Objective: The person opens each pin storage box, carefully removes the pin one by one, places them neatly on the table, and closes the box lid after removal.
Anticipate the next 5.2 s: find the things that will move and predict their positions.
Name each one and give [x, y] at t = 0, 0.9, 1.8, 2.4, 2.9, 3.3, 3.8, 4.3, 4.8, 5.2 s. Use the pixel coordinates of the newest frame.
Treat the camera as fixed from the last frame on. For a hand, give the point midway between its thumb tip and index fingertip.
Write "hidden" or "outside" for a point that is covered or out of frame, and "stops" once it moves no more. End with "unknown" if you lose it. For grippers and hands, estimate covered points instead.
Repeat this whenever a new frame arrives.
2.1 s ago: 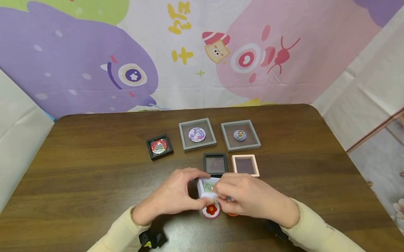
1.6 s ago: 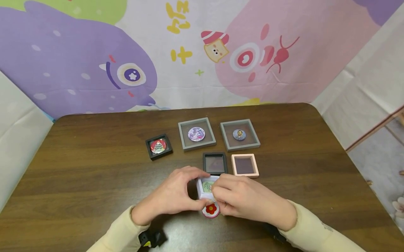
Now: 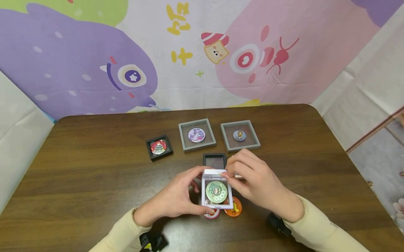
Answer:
small white display box: [217, 190] [216, 195] [206, 173] [205, 171] [206, 171] [205, 171] [198, 174] [189, 175] [188, 174] [190, 172]
green round pin: [217, 192] [218, 194] [250, 222] stops
left hand: [212, 187] [210, 184] [198, 165] [196, 169] [196, 173] [196, 174] [194, 178] [186, 178] stops
right hand: [223, 172] [219, 169] [215, 184] [215, 176] [215, 177] [215, 177] [215, 179] [226, 163] [243, 147] [239, 149]

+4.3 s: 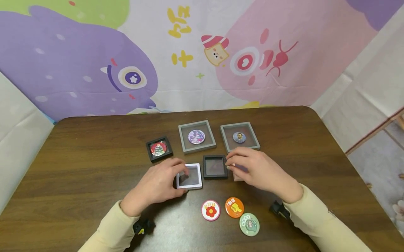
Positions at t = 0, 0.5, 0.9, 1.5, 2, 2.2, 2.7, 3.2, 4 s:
large gray display box: [240, 137] [240, 137] [240, 137] [240, 134] [223, 158] [220, 163] [217, 164] [217, 164] [223, 168]
blue portrait pin: [239, 138] [239, 138] [240, 138] [240, 134] [224, 155] [221, 161] [217, 163] [217, 163] [223, 168]
left hand: [186, 179] [185, 179] [186, 177] [194, 164] [203, 153] [207, 155] [206, 159] [206, 160] [205, 163]
right hand: [225, 165] [243, 148] [239, 151] [237, 148] [223, 168] [221, 172] [219, 171] [216, 172] [220, 140]

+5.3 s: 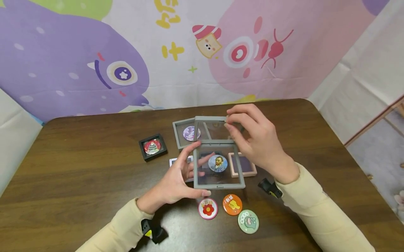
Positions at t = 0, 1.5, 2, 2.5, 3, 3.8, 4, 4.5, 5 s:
large gray display box: [218, 162] [211, 155] [199, 142] [200, 143] [202, 144] [205, 147] [209, 152] stops
blue portrait pin: [218, 163] [218, 159] [204, 200] hidden hidden [192, 229] stops
left hand: [203, 163] [196, 155] [185, 146] [187, 146] [189, 146] [192, 149] stops
right hand: [223, 123] [207, 159] [196, 199] [194, 230] [191, 231] [238, 133] [242, 113] [229, 131] [228, 141]

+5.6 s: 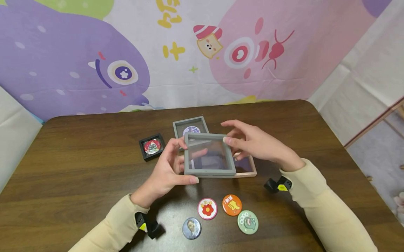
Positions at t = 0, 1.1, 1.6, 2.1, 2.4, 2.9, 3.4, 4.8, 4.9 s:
large gray display box: [210, 155] [218, 134] [232, 132] [235, 134] [238, 132] stops
large gray display box: [191, 131] [191, 131] [191, 131] [191, 131] [191, 131] [191, 131] [193, 134] [215, 151] [215, 151]
purple patterned pin: [192, 132] [192, 132] [192, 132] [192, 132] [192, 132] [192, 132] [192, 134] [214, 150] [214, 149]
left hand: [191, 162] [194, 154] [194, 160] [193, 160] [194, 163] [186, 137] [183, 133] [199, 149] [200, 150]
right hand: [220, 133] [228, 129] [242, 128] [244, 129] [244, 132] [244, 134] [244, 134] [217, 153] [215, 157]

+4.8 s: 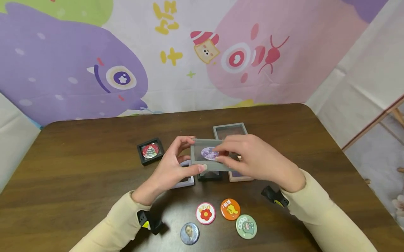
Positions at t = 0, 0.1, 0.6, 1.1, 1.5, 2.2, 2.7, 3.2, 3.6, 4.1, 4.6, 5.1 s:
large gray display box: [211, 154] [211, 154] [211, 154] [213, 153] [212, 155] [212, 156] [213, 152] [217, 153] [219, 155] [220, 157] [221, 160] [219, 157]
purple patterned pin: [211, 153] [211, 153] [210, 151] [212, 150] [211, 153] [212, 154] [213, 150] [216, 152] [219, 154] [220, 157] [221, 160] [219, 157]
left hand: [197, 152] [197, 153] [197, 153] [200, 153] [200, 155] [200, 155] [200, 153] [196, 157] [202, 157] [204, 156] [205, 158] [203, 154]
right hand: [214, 156] [213, 161] [210, 158] [216, 162] [217, 165] [219, 165] [220, 163] [222, 151] [226, 141] [229, 134] [232, 129] [234, 127]

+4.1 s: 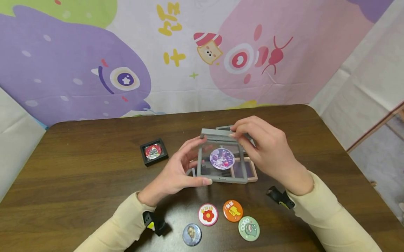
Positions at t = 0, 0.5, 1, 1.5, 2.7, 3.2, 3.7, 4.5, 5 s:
large gray display box: [222, 159] [223, 162] [222, 158] [219, 153] [205, 143] [207, 143] [207, 144] [210, 145] [211, 146]
purple patterned pin: [222, 159] [223, 162] [221, 158] [218, 153] [222, 165] [246, 189] [254, 201] stops
left hand: [206, 157] [207, 159] [205, 156] [203, 152] [194, 143] [193, 143] [194, 144] [195, 144] [192, 144]
right hand: [231, 135] [235, 131] [237, 129] [215, 155] [216, 165] [237, 188] [243, 200] [241, 150] [223, 118]

